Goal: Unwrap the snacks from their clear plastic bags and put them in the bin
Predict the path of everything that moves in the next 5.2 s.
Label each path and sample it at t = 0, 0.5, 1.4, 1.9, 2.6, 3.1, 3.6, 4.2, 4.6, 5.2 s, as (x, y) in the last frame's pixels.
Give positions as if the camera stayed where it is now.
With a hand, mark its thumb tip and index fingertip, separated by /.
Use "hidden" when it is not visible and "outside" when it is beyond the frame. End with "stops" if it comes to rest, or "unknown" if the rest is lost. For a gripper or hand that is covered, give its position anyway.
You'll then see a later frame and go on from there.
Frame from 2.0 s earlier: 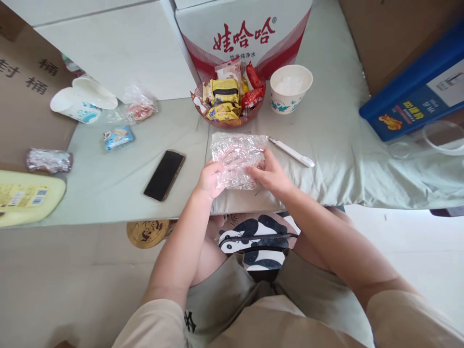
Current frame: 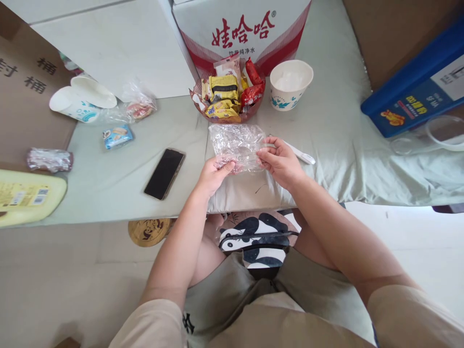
clear plastic wrap: (238, 147) (228, 143) (233, 145) (239, 148) (237, 145) (244, 162) (243, 160) (245, 155) (245, 162) (250, 152)
left hand: (237, 162)/(235, 161) (228, 157)/(226, 156) (233, 160)/(231, 159) (239, 165)/(238, 164) (233, 162)/(232, 160) (239, 173)/(235, 166) (238, 164)/(236, 160) (233, 159)/(229, 156) (232, 161)/(224, 161) (253, 163)/(245, 145)
right hand: (255, 152)/(262, 143) (254, 158)/(257, 138) (263, 141)/(266, 147) (257, 152)/(264, 144) (263, 149)/(271, 141) (255, 156)/(259, 141) (256, 149)/(260, 144) (259, 154)/(260, 151) (257, 151)/(264, 154) (249, 161)/(257, 162)

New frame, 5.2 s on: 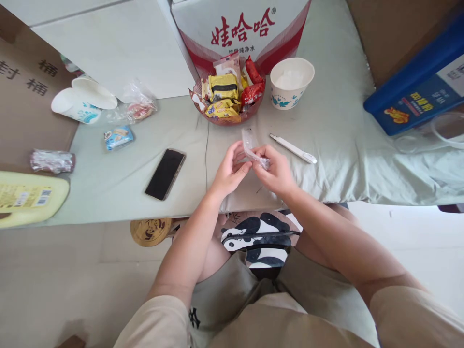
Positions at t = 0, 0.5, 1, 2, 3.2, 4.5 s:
clear plastic wrap: (250, 152) (246, 157) (212, 153) hidden hidden hidden
left hand: (253, 164)/(245, 145) (249, 156)/(240, 151) (207, 155)/(199, 157) (286, 77)/(291, 82) (230, 196)/(241, 196) unknown
right hand: (250, 161)/(257, 163) (253, 159)/(255, 155) (264, 149)/(270, 150) (288, 134)/(293, 138) (153, 164)/(148, 155) (131, 130)/(134, 126)

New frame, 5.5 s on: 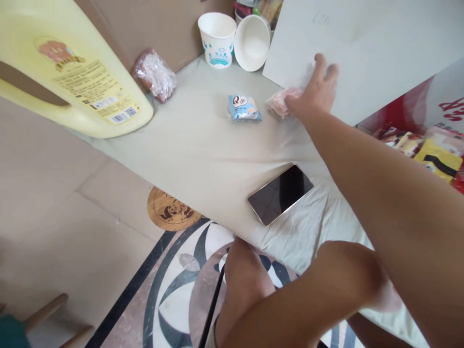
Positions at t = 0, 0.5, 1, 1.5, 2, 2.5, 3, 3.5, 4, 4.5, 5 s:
clear plastic wrap: (284, 101) (278, 107) (296, 115) outside outside outside outside outside outside outside outside
bunch of pink snack packets: hidden (279, 108) (298, 119) (459, 257) outside outside outside outside outside outside (448, 241)
white utility knife: (438, 275) (438, 275) (438, 275) (438, 275) (438, 275) (438, 275) (438, 275) (438, 275) (438, 275) (433, 254) (422, 249)

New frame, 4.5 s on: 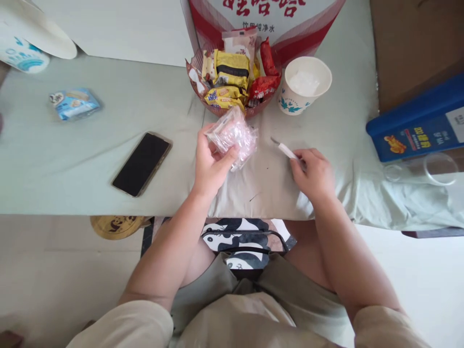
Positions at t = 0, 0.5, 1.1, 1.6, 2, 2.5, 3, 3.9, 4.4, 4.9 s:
clear plastic wrap: (233, 138) (248, 145) (229, 140) (248, 162) (251, 169) (249, 170) (234, 189) (230, 188) (229, 192) (236, 195)
bunch of pink snack packets: (235, 140) (248, 147) (231, 142) (253, 168) (251, 167) (249, 168) stops
white utility knife: (291, 156) (263, 159) (284, 159) (287, 157) (293, 158) stops
left hand: (239, 151)/(220, 127) (250, 158)/(235, 134) (233, 150)/(209, 123) (243, 155)/(232, 144) (221, 156)/(213, 140) (226, 172)/(225, 171) (214, 170)/(217, 162) (221, 157)/(224, 159) (227, 149)/(227, 154) (218, 157)/(224, 161)
right hand: (292, 161)/(290, 159) (264, 170)/(258, 170) (283, 166)/(281, 165) (280, 166)/(278, 150) (294, 166)/(289, 161) (275, 174)/(270, 170) (272, 187)/(267, 190) (253, 175)/(246, 161) (245, 179)/(243, 155) (253, 171)/(252, 155)

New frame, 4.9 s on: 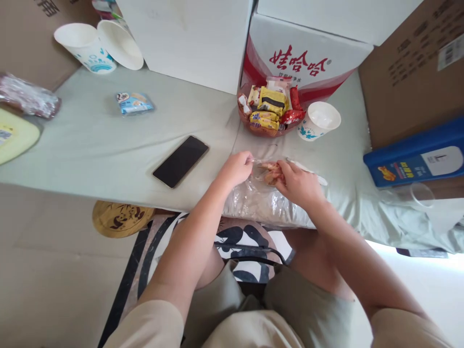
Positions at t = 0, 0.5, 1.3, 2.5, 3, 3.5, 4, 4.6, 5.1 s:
clear plastic wrap: (261, 196) (265, 198) (273, 191) (270, 190) (261, 177) (270, 170) (263, 176) (269, 177) (278, 182)
bunch of pink snack packets: (272, 173) (270, 176) (294, 117) (291, 113) stops
left hand: (250, 162)/(254, 166) (248, 161)/(253, 163) (248, 160)/(253, 164) (252, 161)/(256, 165) (233, 147)/(234, 143) (251, 173)/(256, 161) (238, 145)/(232, 133) (257, 191)/(263, 194) (253, 185)/(256, 193)
right hand: (278, 177)/(277, 164) (273, 184)/(271, 172) (290, 115)/(293, 106) (282, 197)/(273, 190) (287, 192)/(278, 184) (284, 211)/(278, 197) (282, 215)/(275, 200) (295, 200)/(291, 208) (321, 211)/(302, 184)

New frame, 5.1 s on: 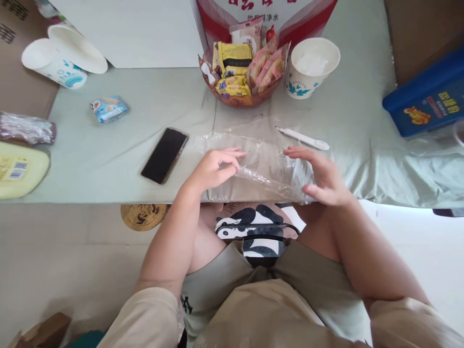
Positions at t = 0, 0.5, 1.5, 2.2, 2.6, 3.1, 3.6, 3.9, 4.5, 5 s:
clear plastic wrap: (257, 159) (255, 155) (266, 155) (256, 153) (256, 152) (255, 149) (253, 159) (256, 166) (259, 160) (266, 149)
left hand: (234, 167)/(238, 175) (238, 145)/(241, 153) (233, 165)/(226, 168) (210, 143)/(208, 143) (212, 143)/(211, 141) (216, 139)/(218, 122) (219, 140)/(219, 119) (231, 141)/(236, 131) (243, 138)/(243, 123) (263, 153)/(261, 142)
right hand: (304, 185)/(286, 155) (282, 163)/(276, 168) (311, 128)/(303, 141) (301, 146)/(303, 141) (305, 150)/(301, 135) (296, 159)/(290, 155) (294, 184)/(281, 165) (285, 184)/(278, 168) (277, 152)/(276, 156) (280, 150)/(275, 145)

